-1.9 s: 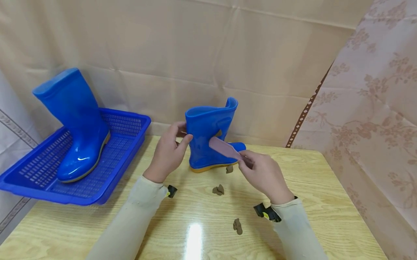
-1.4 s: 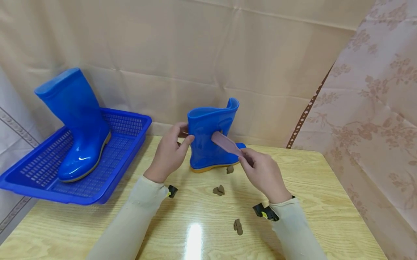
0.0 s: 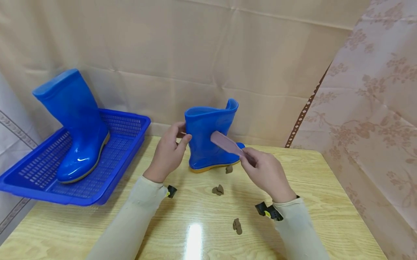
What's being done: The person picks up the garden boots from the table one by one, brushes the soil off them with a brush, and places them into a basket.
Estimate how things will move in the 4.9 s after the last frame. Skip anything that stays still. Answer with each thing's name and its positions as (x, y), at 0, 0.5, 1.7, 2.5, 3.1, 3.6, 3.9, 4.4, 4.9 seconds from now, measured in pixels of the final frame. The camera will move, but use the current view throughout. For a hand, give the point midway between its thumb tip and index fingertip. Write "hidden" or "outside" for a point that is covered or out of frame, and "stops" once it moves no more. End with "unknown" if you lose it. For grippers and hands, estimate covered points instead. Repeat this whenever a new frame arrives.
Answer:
pink cleaning brush: (229, 146) (233, 146) (233, 151) (231, 151) (224, 149) (231, 148) (228, 149) (227, 148) (238, 152)
left hand: (190, 129) (189, 128) (189, 128) (195, 138) (198, 141) (195, 138) stops
right hand: (241, 158) (242, 158) (242, 160) (239, 161) (233, 156) (240, 158) (240, 160) (238, 161) (248, 165)

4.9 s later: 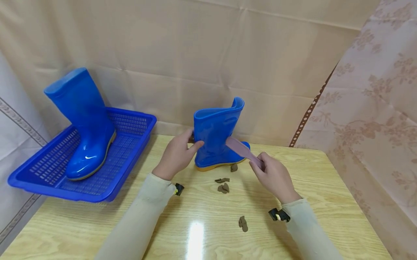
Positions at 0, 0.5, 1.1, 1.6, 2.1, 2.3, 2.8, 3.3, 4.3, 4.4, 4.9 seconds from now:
blue rubber boot with yellow sole: (216, 139) (217, 140) (216, 139) (219, 140) (213, 134) (206, 130) (184, 118) (144, 100) (94, 116) (90, 117) (99, 123)
pink cleaning brush: (244, 151) (253, 154) (266, 158) (272, 163) (273, 166) (274, 168) (280, 173) (285, 179) (283, 177) (283, 177) (280, 176)
left hand: (203, 136) (206, 143) (206, 146) (207, 150) (198, 147) (193, 143) (172, 135) (138, 119) (80, 135) (79, 135) (90, 134)
right hand: (253, 164) (262, 169) (274, 173) (281, 177) (283, 181) (283, 182) (288, 187) (289, 194) (286, 193) (286, 192) (282, 191)

